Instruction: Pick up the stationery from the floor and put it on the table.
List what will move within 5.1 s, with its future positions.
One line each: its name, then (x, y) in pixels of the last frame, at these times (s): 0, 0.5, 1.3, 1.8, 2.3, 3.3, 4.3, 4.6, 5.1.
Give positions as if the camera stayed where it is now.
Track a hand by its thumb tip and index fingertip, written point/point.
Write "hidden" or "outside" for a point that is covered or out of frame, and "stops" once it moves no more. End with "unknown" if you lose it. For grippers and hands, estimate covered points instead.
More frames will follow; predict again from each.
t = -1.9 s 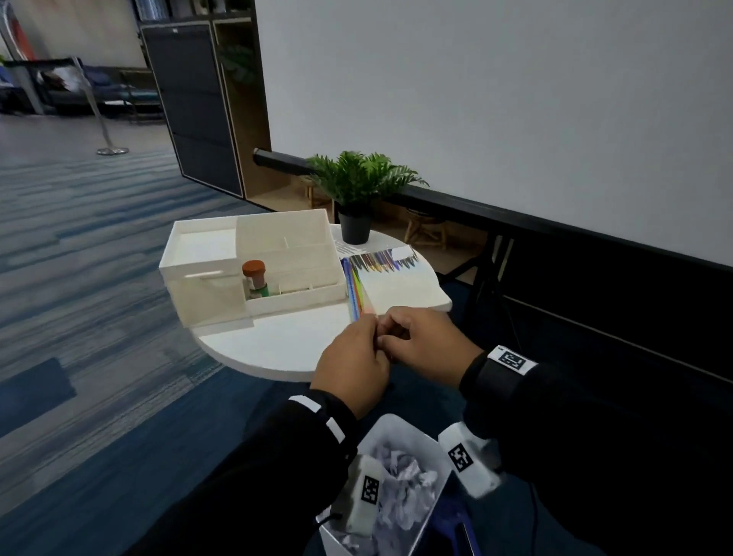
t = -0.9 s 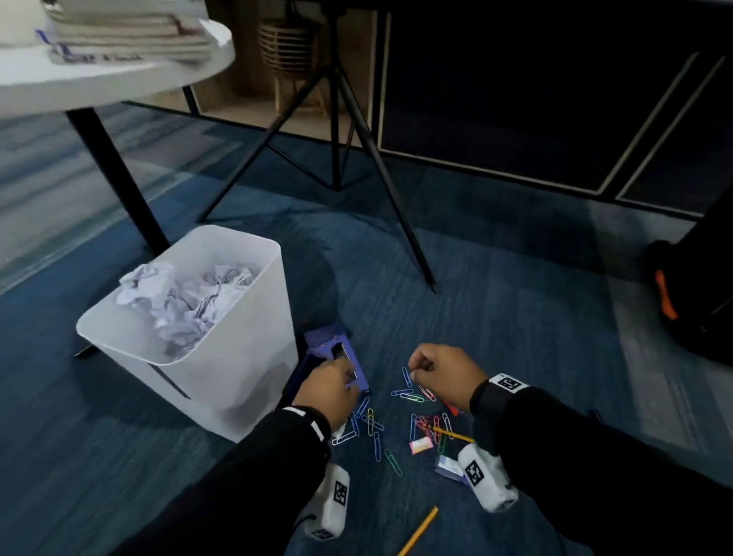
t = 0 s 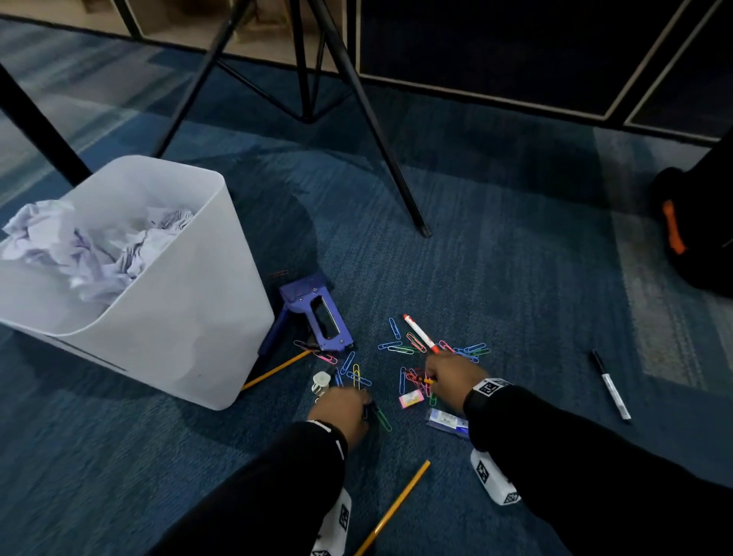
yellow pencil: (429, 382) (380, 424) (341, 213) outside hidden outside stops
left hand: (363, 421)/(368, 400) (332, 414)/(365, 396) (351, 272)/(366, 263) outside outside outside (320, 334)/(323, 315) (321, 391)/(326, 372) (309, 436)/(311, 418)
right hand: (437, 382)/(432, 379) (397, 428)/(395, 426) (364, 270)/(365, 282) outside unknown

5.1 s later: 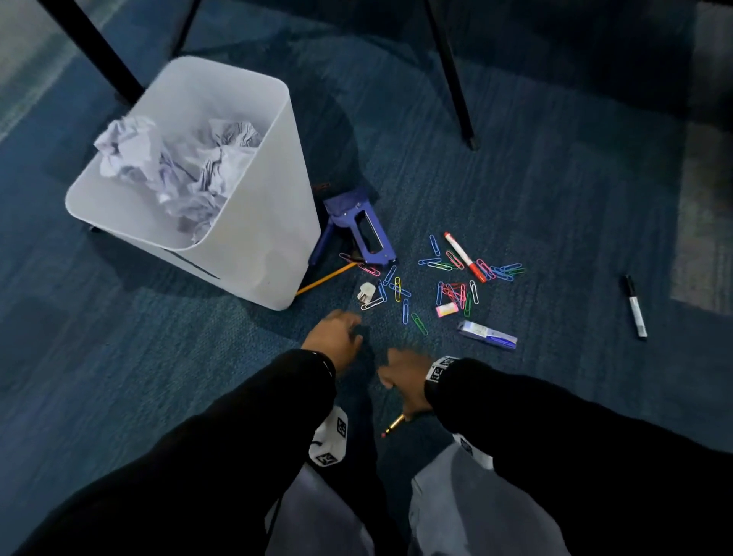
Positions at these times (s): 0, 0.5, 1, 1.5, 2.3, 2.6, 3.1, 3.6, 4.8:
yellow pencil: (400, 421) (401, 396) (386, 334) (395, 295) (332, 59) hidden hidden hidden hidden
yellow pencil: (326, 277) (331, 273) (350, 279) (358, 315) (346, 135) outside hidden hidden hidden
left hand: (358, 335)/(359, 321) (333, 299)/(329, 265) (332, 293)/(330, 282) (360, 327)/(358, 322) (357, 167)/(367, 179) outside unknown
right hand: (412, 415)/(395, 386) (412, 398)/(407, 396) (401, 351)/(389, 345) (382, 294)/(379, 292) (346, 138)/(350, 139) outside unknown

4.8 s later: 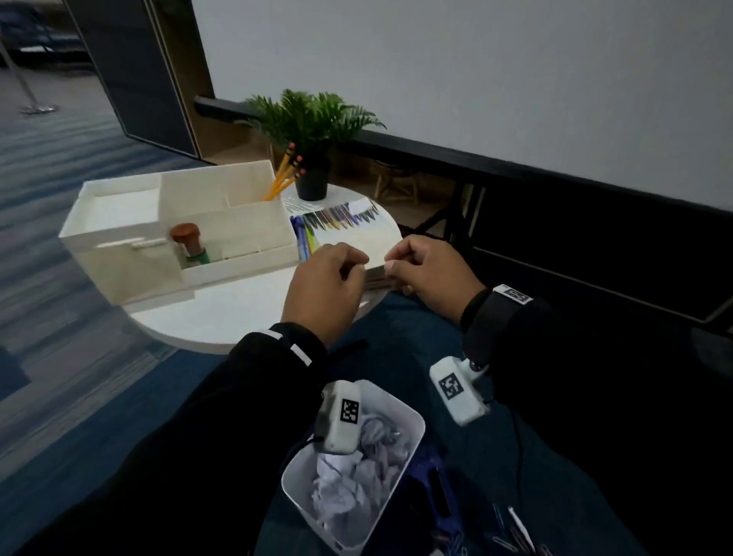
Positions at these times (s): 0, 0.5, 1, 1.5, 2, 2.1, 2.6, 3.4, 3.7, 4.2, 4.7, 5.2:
red and white marker: (521, 528) (521, 528) (521, 528) (521, 530) (521, 536) (538, 551) outside outside (563, 517) (522, 477) (477, 371) (421, 315)
black and white marker: outside outside outside outside outside outside outside outside outside (501, 475) (476, 400) (427, 321)
left hand: (358, 263)/(367, 260) (474, 423)/(479, 416) (500, 550)/(502, 539) outside outside outside outside outside (559, 540)/(556, 531) (506, 475)/(497, 468) (473, 399)/(466, 399) (424, 308)/(420, 324)
right hand: (389, 266)/(390, 266) (486, 417)/(489, 416) (554, 552)/(554, 547) outside outside outside outside outside (569, 535)/outside (537, 472)/(540, 474) (511, 391)/(500, 390) (455, 329)/(447, 324)

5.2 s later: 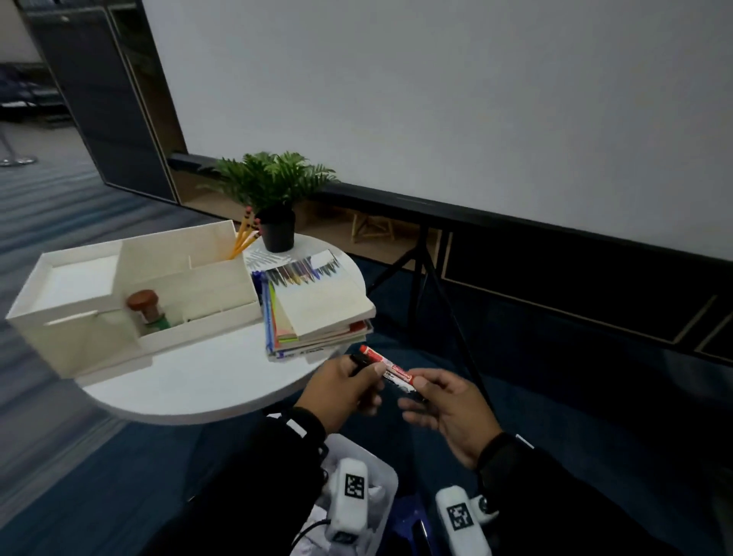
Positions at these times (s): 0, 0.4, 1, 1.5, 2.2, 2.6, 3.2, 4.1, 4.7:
red and white marker: (387, 366) (400, 343) (279, 284) (153, 208) (189, 261) stops
black and white marker: (388, 376) (382, 373) (268, 299) (138, 215) (132, 271) stops
left hand: (383, 364)/(381, 379) (383, 355)/(380, 357) (277, 290)/(277, 296) (117, 264)/(117, 243) (199, 302)/(198, 277) (361, 375)/(358, 361) outside outside outside
right hand: (417, 382)/(409, 377) (391, 338)/(393, 342) (255, 264)/(258, 260) (137, 191)/(137, 190) (247, 272)/(246, 275) (389, 385)/(388, 390) outside outside outside

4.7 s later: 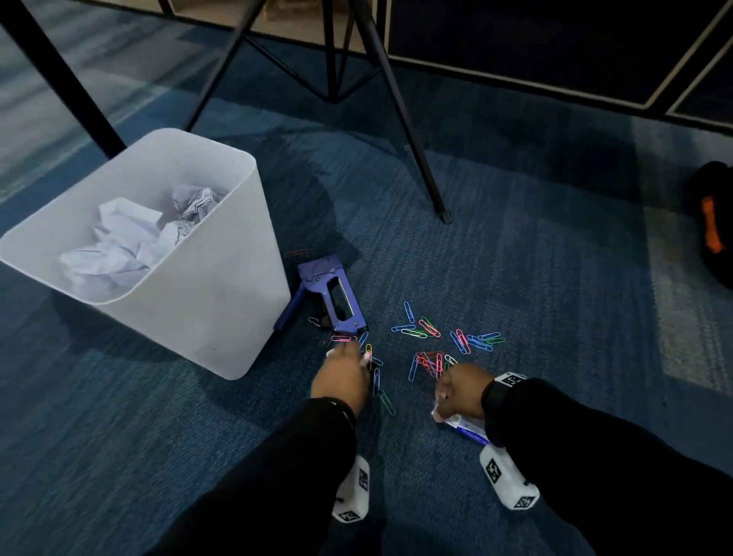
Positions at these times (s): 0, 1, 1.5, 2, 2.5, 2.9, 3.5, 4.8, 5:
small purple and white box: (462, 425) (403, 310) outside outside outside outside outside hidden hidden
small pink eraser: (366, 357) hidden hidden hidden hidden hidden hidden (352, 384) (352, 384)
left hand: (366, 362)/(360, 351) (421, 318)/(399, 309) outside outside outside outside outside (340, 289)/(347, 275) (348, 356)/(352, 342)
right hand: (432, 419)/(442, 407) (394, 291)/(403, 290) outside outside outside outside outside (377, 294)/(373, 289) (396, 349)/(389, 343)

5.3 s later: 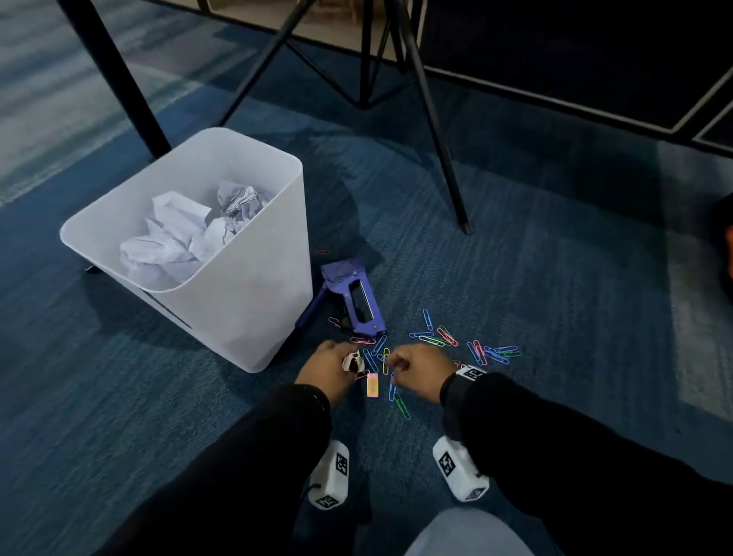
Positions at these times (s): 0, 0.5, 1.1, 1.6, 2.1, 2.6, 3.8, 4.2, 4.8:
small pink eraser: (372, 385) (371, 377) (369, 345) (279, 223) outside outside hidden hidden hidden
small white staple remover: (353, 363) (353, 351) (355, 341) (339, 109) outside outside outside stops
left hand: (352, 374)/(362, 355) (361, 377)/(364, 355) (350, 352)/(362, 328) (331, 130)/(362, 84) outside outside outside outside outside
right hand: (394, 378)/(389, 368) (368, 391)/(369, 372) (371, 360)/(366, 351) (339, 121)/(345, 97) outside outside outside outside outside

